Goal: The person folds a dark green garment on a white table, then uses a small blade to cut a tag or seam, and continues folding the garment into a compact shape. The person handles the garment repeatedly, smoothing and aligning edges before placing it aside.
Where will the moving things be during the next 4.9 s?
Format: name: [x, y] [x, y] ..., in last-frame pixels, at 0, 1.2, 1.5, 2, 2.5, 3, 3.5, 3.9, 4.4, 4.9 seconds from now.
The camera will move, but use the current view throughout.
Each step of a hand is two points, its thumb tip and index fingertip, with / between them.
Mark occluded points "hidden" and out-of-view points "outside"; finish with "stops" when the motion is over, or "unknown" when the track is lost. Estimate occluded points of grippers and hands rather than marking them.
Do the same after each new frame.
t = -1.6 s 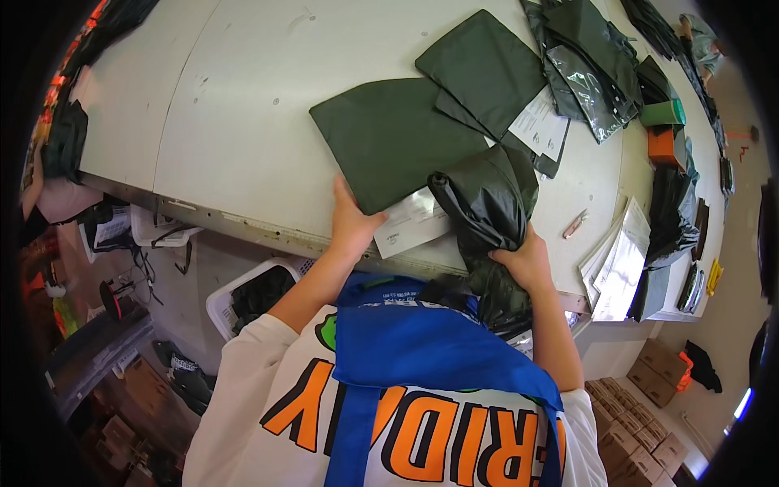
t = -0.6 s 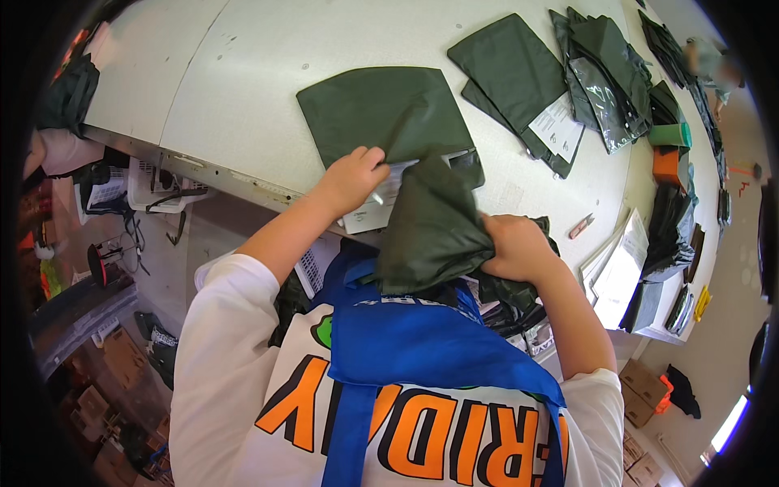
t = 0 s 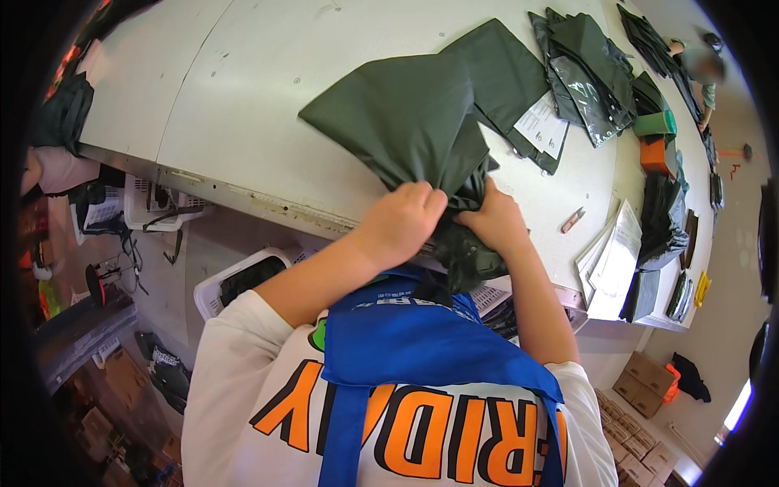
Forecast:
folded dark green rain garment: [463, 219] [465, 220] [479, 203] [492, 214] [504, 210] [505, 223] [499, 231] [452, 230] [456, 230] [447, 226]
green pouch with clear front and printed card: [399, 124] [402, 111] [451, 85] [494, 89] [523, 115] [528, 136] [518, 138] [467, 144] [461, 146] [460, 145]
left hand: [427, 213]/[430, 208] [298, 79]/[290, 49] [413, 208]/[400, 140] [423, 152]/[418, 109] [450, 206]/[454, 170] [450, 241]/[458, 220] [441, 235]/[460, 191] [445, 201]/[448, 185] [436, 227]/[432, 181] [440, 216]/[427, 178]
right hand: [462, 218]/[487, 174] [464, 217]/[486, 170] [478, 190]/[484, 163] [504, 172]/[499, 152] [530, 163]/[532, 149] [525, 184]/[528, 168] [517, 182]/[530, 172] [487, 184]/[492, 179] [477, 168]/[483, 139] [443, 149]/[452, 120]

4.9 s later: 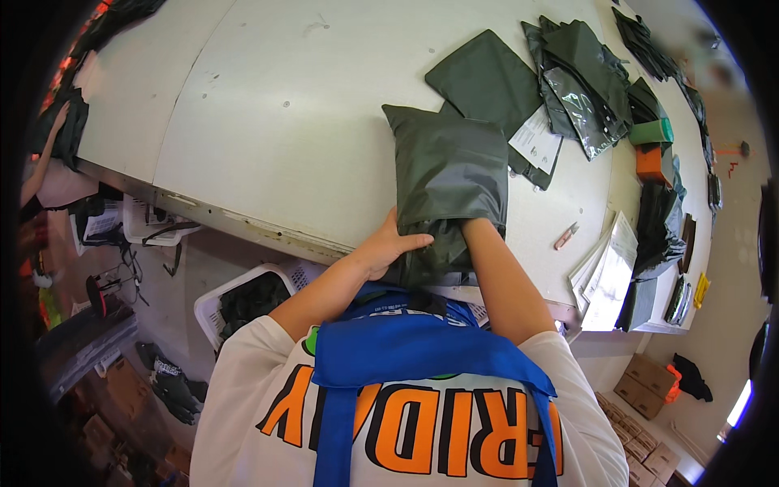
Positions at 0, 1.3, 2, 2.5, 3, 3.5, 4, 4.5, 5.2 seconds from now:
folded dark green rain garment: [438, 250] [425, 256] [416, 267] [408, 264] [423, 262] [411, 186] [432, 208] [458, 217] [463, 220]
green pouch with clear front and printed card: [450, 168] [432, 172] [429, 180] [424, 179] [433, 182] [472, 205] [457, 248] [477, 248] [480, 251]
left hand: [430, 243]/[418, 202] [409, 257]/[378, 201] [406, 248]/[400, 202] [395, 242]/[392, 204] [392, 241]/[387, 203] [408, 160]/[404, 164] [425, 212]/[414, 186] [447, 215]/[441, 209] [450, 199]/[446, 208]

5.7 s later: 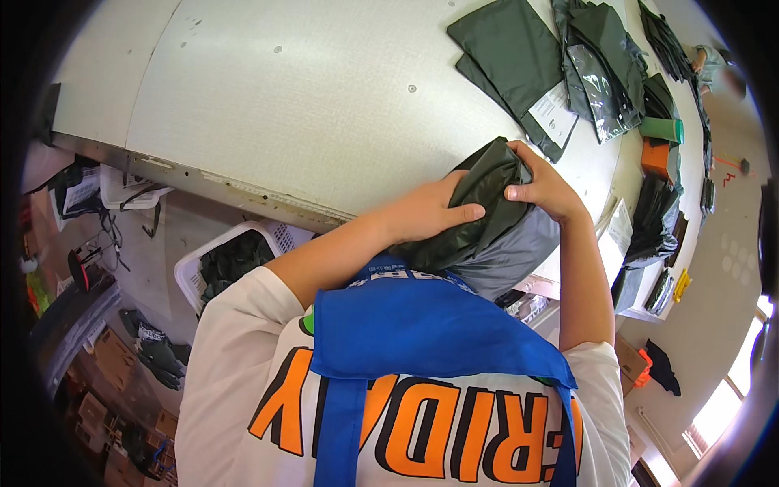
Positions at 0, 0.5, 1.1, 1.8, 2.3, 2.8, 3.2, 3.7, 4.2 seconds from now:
folded dark green rain garment: [475, 201] [468, 216] [473, 215] [462, 217] [460, 220] [455, 223] [449, 211] [470, 188] [484, 179]
green pouch with clear front and printed card: [493, 234] [493, 238] [496, 240] [494, 241] [493, 234] [494, 220] [493, 212] [500, 203] [503, 203]
left hand: [482, 212]/[477, 179] [466, 201]/[466, 207] [456, 195]/[454, 189] [462, 151]/[457, 150] [461, 158]/[455, 159] [464, 176]/[462, 173] [425, 167]/[415, 163] [450, 141]/[446, 136] [446, 162]/[442, 163]
right hand: [502, 195]/[495, 150] [502, 198]/[498, 169] [519, 207]/[510, 164] [491, 182]/[496, 161] [492, 175]/[504, 164] [493, 159]/[501, 145] [480, 234]/[495, 200] [468, 221]/[483, 193] [473, 207]/[497, 185]

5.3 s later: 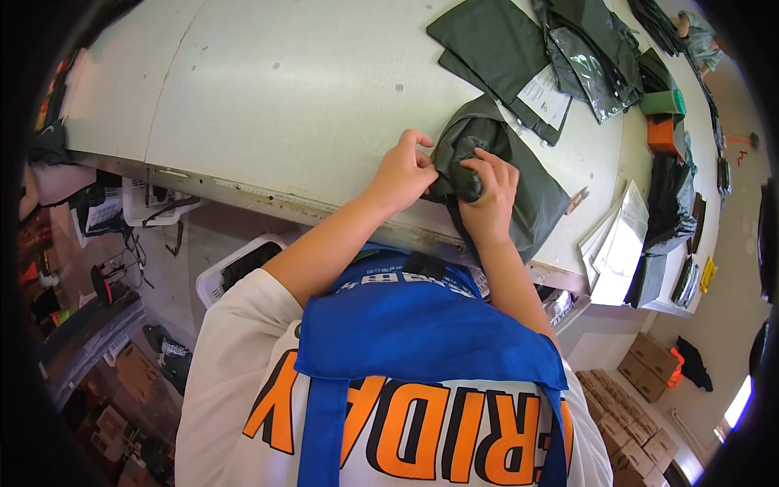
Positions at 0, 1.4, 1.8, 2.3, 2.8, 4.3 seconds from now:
folded dark green rain garment: [463, 164] [446, 153] [450, 161] [451, 143] hidden hidden
green pouch with clear front and printed card: [502, 185] [485, 186] [483, 187] [477, 186] stops
left hand: [435, 173]/[428, 151] [430, 169]/[416, 147] [423, 151]/[417, 145] [437, 168]/[432, 165] [442, 173]/[435, 165] [435, 180]/[432, 164]
right hand: [465, 184]/[468, 165] [453, 160]/[458, 153] [457, 164]/[461, 136] [430, 188]/[430, 159] [431, 186]/[450, 134] [444, 219]/[449, 202]

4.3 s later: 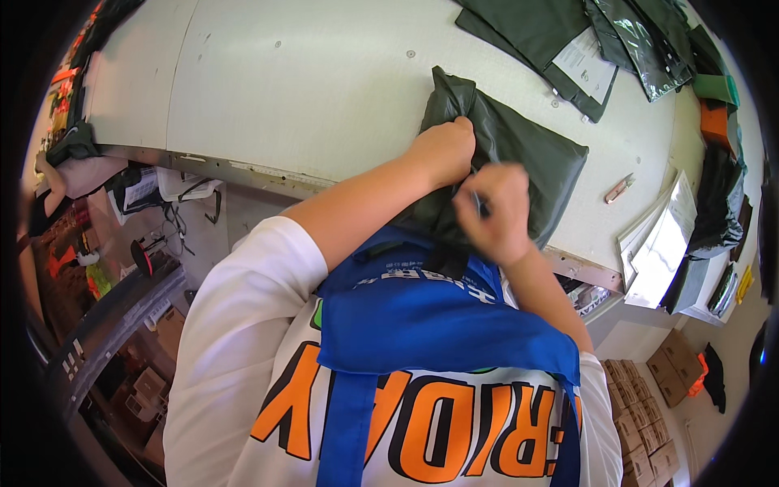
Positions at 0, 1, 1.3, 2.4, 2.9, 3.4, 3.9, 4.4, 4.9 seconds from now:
green pouch with clear front and printed card: [497, 164] [494, 173] [492, 179] [473, 172] [475, 166] [483, 176] [511, 213] [529, 383] [577, 283]
left hand: [458, 156]/[454, 138] [460, 147]/[456, 132] [443, 197]/[436, 191] [415, 235]/[404, 231] [410, 231]/[397, 227] [461, 194]/[457, 138] [446, 183]/[459, 147] [484, 379]/[524, 364] [460, 319]/[471, 296]
right hand: [460, 204]/[463, 187] [436, 224]/[441, 223] [440, 220]/[445, 218] [450, 117]/[457, 116] [455, 102]/[466, 98] [484, 182]/[519, 151] [459, 225]/[531, 204] [533, 407]/[545, 399] [577, 282]/[570, 282]

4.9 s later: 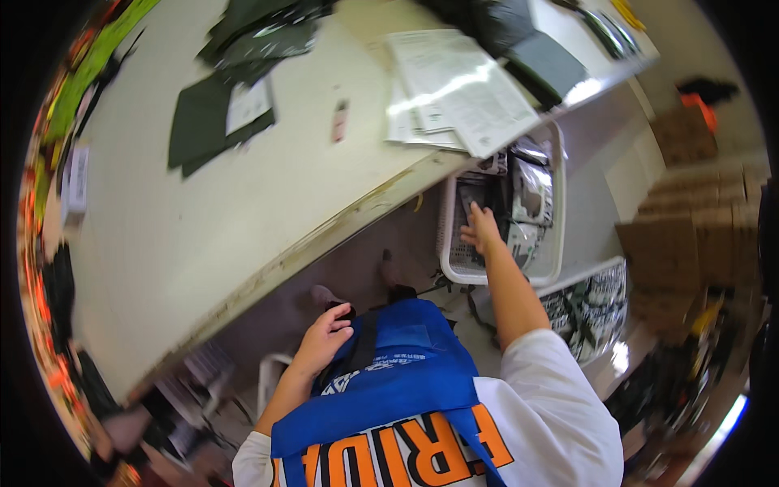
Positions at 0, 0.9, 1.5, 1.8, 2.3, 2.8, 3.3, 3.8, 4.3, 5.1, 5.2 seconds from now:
loose dark green rain jacket: hidden [321, 384] [270, 423] [203, 350] [77, 333] [132, 224] [130, 216] [65, 147] [134, 139] [107, 161] [84, 189]
left hand: [349, 333]/[348, 309] [326, 370]/[328, 372] [287, 460]/[283, 445] [276, 438]/[268, 420] unknown
right hand: [473, 207]/[481, 213] [360, 326]/[362, 316] [226, 372]/[245, 365] [109, 260]/[126, 250] unknown

